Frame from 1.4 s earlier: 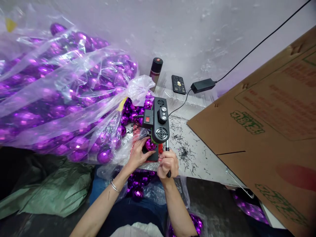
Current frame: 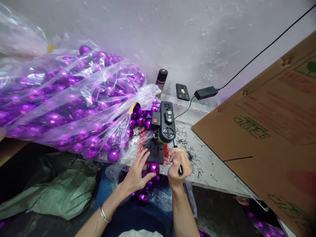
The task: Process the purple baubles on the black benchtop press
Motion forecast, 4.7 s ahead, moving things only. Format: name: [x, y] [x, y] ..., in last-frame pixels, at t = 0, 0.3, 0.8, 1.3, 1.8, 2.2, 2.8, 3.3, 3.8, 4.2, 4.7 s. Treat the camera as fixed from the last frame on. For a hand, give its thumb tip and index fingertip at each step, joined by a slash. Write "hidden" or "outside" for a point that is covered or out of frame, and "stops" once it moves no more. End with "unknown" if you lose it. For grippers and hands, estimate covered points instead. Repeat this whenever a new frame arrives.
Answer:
black press lever handle: [180, 169] [177, 169] [177, 168] [178, 169] [179, 169] [180, 169] [173, 171] [172, 171] [168, 170] [184, 166] [178, 169]
purple bauble: hidden hidden [134, 132] [143, 145] [152, 145] [154, 147] [155, 147] [155, 147] [155, 148] [152, 156] hidden
left hand: [150, 166]/[149, 150] [131, 134]/[133, 127] [134, 129]/[134, 128] [139, 142]/[144, 143] [154, 149]/[150, 139] [156, 151]/[154, 141] [157, 152]/[154, 141] [158, 152]/[154, 141] [158, 151]/[155, 141] [155, 163]/[150, 147] [149, 126]/[149, 120]
right hand: [177, 154]/[169, 164] [175, 155]/[168, 165] [174, 155]/[167, 164] [174, 155]/[168, 164] [175, 154]/[168, 163] [175, 154]/[168, 164] [173, 160]/[164, 164] [172, 162]/[164, 165] [170, 162]/[163, 165] [180, 150]/[171, 161] [176, 154]/[168, 164]

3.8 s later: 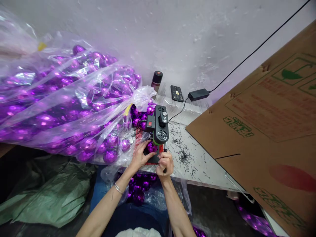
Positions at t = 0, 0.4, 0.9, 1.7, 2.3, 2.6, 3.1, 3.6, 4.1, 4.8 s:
black press lever handle: [164, 169] [179, 164] [174, 167] [176, 165] [180, 163] [179, 164] [170, 169] [169, 170] [168, 169] [175, 167]
purple bauble: [152, 147] [149, 155] hidden hidden hidden hidden hidden hidden hidden hidden
purple bauble: hidden hidden hidden hidden [148, 146] [150, 147] [151, 147] [151, 148] [152, 148] [151, 165]
left hand: [154, 151]/[151, 140] [152, 163]/[146, 147] [145, 126]/[145, 121] unknown
right hand: [165, 160]/[159, 164] [175, 149]/[167, 160] [171, 153]/[164, 163] [172, 151]/[165, 161] [175, 146]/[167, 157] [174, 148]/[167, 158] [169, 157]/[161, 163] [168, 161]/[160, 163] [167, 162]/[159, 163] [171, 152]/[164, 162]

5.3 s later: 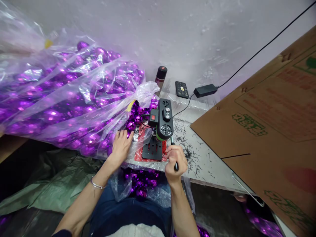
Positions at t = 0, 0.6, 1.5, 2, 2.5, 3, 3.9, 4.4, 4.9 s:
black press lever handle: [176, 165] [182, 162] [176, 166] [178, 165] [178, 165] [172, 167] [170, 167] [182, 161] [176, 165]
purple bauble: hidden [148, 148] [152, 144] [149, 141] [155, 143] [155, 143] [155, 144] [153, 145] [147, 181]
left hand: [129, 142]/[135, 133] [151, 152]/[146, 140] [154, 150]/[151, 139] [149, 144]/[148, 136] [156, 149]/[153, 138] [157, 150]/[153, 139] [157, 148]/[153, 138] [155, 152]/[152, 140] [134, 127]/[128, 122]
right hand: [173, 152]/[166, 161] [176, 146]/[169, 157] [172, 152]/[165, 160] [174, 150]/[167, 159] [174, 151]/[166, 159] [171, 156]/[162, 161] [170, 158]/[162, 161] [176, 147]/[169, 158] [173, 151]/[166, 160]

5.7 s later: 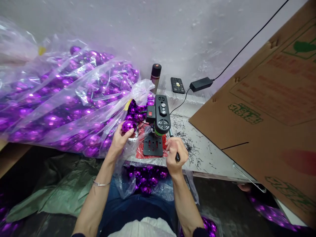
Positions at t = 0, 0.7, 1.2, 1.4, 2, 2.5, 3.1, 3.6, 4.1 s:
black press lever handle: [177, 156] [178, 156] [176, 158] [172, 160] [170, 160] [171, 160] [175, 157] [175, 158] [181, 153]
purple bauble: [128, 128] [153, 143] [154, 142] [154, 142] [154, 142] [155, 142] hidden hidden hidden
purple bauble: hidden hidden hidden hidden hidden hidden hidden [131, 125] [149, 140]
left hand: [134, 129]/[129, 122] [155, 147]/[151, 137] [157, 144]/[153, 135] [157, 144]/[153, 136] [157, 144]/[153, 136] [157, 144]/[153, 135] [133, 126]/[134, 118] [137, 126]/[129, 118] [152, 143]/[147, 133]
right hand: [173, 142]/[166, 152] [172, 143]/[165, 152] [171, 145]/[164, 153] [170, 149]/[163, 154] [169, 152]/[162, 155] [171, 149]/[164, 156] [172, 145]/[165, 154] [171, 145]/[165, 156] [174, 138]/[169, 149]

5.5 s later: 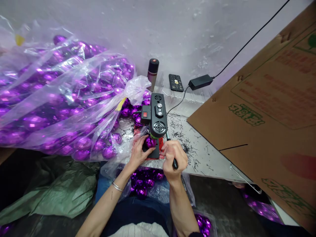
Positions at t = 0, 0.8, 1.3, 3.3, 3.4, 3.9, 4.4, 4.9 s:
black press lever handle: [175, 163] [167, 166] [171, 165] stops
purple bauble: [150, 142] [148, 141] [147, 141] hidden outside stops
purple bauble: hidden hidden hidden [125, 128] [118, 142] [134, 154] [140, 146] [146, 141]
left hand: [153, 147]/[148, 136] [153, 147]/[148, 137] [154, 148]/[149, 137] [131, 131]/[123, 120] [121, 145]/[117, 133] [131, 154]/[131, 149] [143, 147]/[139, 138] [151, 144]/[144, 135]
right hand: [168, 147]/[161, 157] [165, 156]/[158, 160] [169, 152]/[161, 161] [168, 148]/[161, 158] stops

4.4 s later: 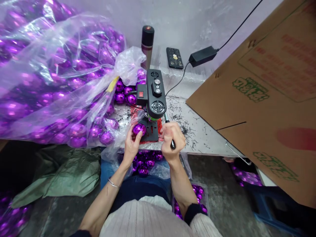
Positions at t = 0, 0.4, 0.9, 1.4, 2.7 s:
purple bauble: [139, 130] [145, 125] [149, 127] stops
left hand: [141, 131]/[137, 123] [150, 128]/[142, 120] [153, 130]/[147, 120] stops

